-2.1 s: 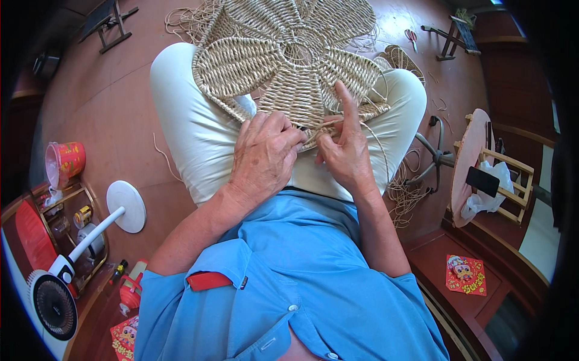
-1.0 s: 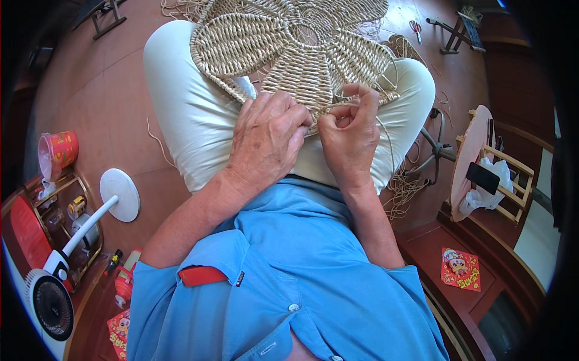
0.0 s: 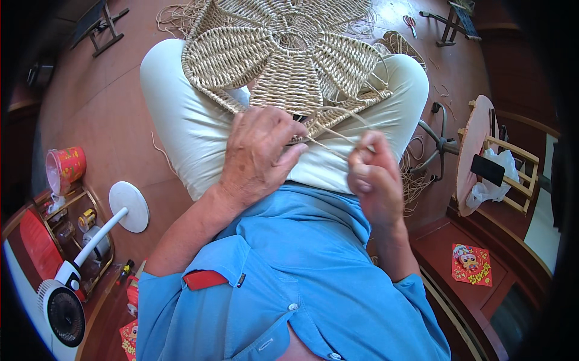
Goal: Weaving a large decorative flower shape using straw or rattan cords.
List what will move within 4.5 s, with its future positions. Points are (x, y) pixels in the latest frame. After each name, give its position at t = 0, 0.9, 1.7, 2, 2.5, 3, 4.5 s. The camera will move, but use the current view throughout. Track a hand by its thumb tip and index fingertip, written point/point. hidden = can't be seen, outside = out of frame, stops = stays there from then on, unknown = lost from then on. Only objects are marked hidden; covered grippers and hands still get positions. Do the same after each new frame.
long straw weaving cord: (342, 137) (357, 125) (353, 110) (271, 93) (270, 91) (295, 102) (321, 53)
left hand: (299, 145)/(299, 133) (293, 112)/(288, 110) (272, 94)/(264, 92) (245, 59)/(241, 54) (239, 52)/(236, 48) (247, 71)/(239, 71) (244, 54)/(233, 62)
right hand: (362, 165)/(365, 141) (430, 163)/(432, 149) (310, 137)/(305, 131) (307, 134)/(308, 131) (305, 134)/(307, 131) (343, 125)/(342, 123) (317, 132)/(315, 135)

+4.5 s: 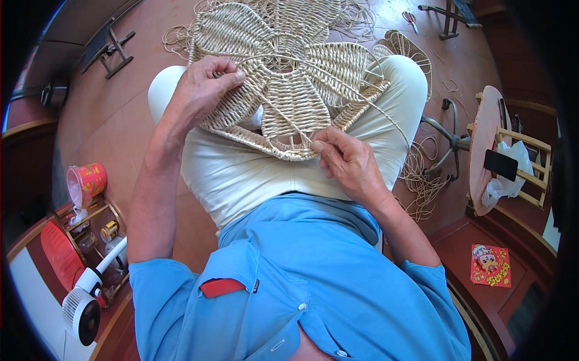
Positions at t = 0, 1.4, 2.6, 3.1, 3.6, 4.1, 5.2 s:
long straw weaving cord: (312, 67) (389, 97) (366, 128) (366, 126) (366, 129) (275, 149) hidden
left hand: (240, 76)/(232, 84) (289, 141)/(290, 134) (301, 158)/(301, 146) (304, 154)/(299, 143) (304, 152)/(315, 128) (242, 153)/(246, 140) unknown
right hand: (316, 143)/(316, 147) (313, 159)/(309, 148) (314, 157)/(313, 144) (316, 157)/(317, 145) (318, 157)/(319, 146) (316, 157)/(309, 143) (290, 160)/(286, 145)

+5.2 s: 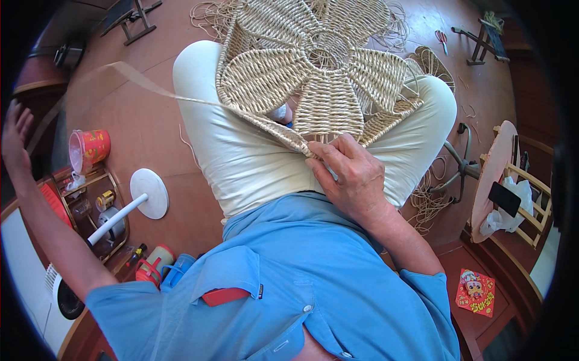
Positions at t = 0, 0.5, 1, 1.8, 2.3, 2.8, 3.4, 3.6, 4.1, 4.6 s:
woven straw flower basket: (326, 58) (327, 56) (315, 62) (307, 70) (310, 67) (307, 68) (308, 66) stops
right hand: (315, 162)/(314, 146) (318, 161)/(318, 142) (327, 165)/(324, 143) (328, 153)/(322, 134) (329, 158)/(323, 134) (325, 156)/(323, 132) (329, 165)/(324, 129) (330, 166)/(325, 129) (323, 163)/(321, 133) (316, 163)/(321, 132)

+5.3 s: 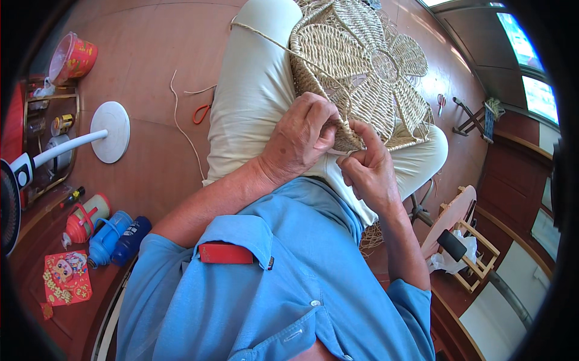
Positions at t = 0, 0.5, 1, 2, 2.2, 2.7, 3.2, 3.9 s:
woven straw flower basket: (377, 69) (376, 68) (376, 68) (374, 71) (374, 71) (383, 66) (383, 66) (394, 68)
long straw weaving cord: (288, 51) (287, 51) (287, 51) (270, 63) (272, 64) (281, 61) (290, 63) (308, 76)
left hand: (329, 125)/(335, 112) (329, 126)/(335, 116) (329, 127)/(328, 119) (320, 130)/(319, 133) (318, 130)/(318, 132) (319, 131)/(322, 137) (321, 133)/(326, 125) (312, 129)/(312, 121)
right hand: (343, 159)/(347, 126) (343, 159)/(348, 130) (345, 158)/(347, 128) (329, 159)/(327, 134) (328, 159)/(327, 134) (339, 155)/(342, 131) (340, 151)/(340, 131) (361, 145)/(370, 130)

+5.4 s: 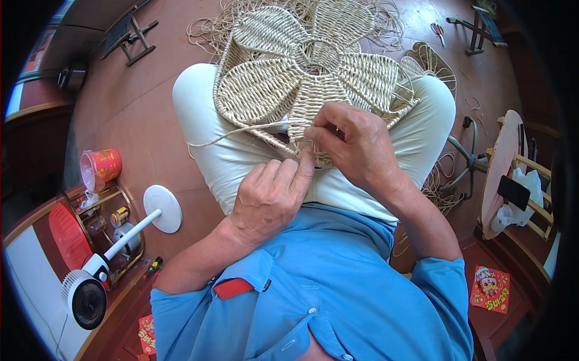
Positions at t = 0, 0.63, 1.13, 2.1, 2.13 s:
long straw weaving cord: (242, 130) (251, 142) (250, 142) (330, 140) (244, 135)
left hand: (296, 180)/(308, 147) (324, 181)/(318, 157) (326, 186)/(324, 159) (321, 154)/(329, 150) (324, 155)/(332, 150)
right hand: (313, 128)/(322, 128) (334, 153)/(335, 146) (331, 148)/(335, 148) (373, 143)/(377, 137) (373, 144)/(377, 136)

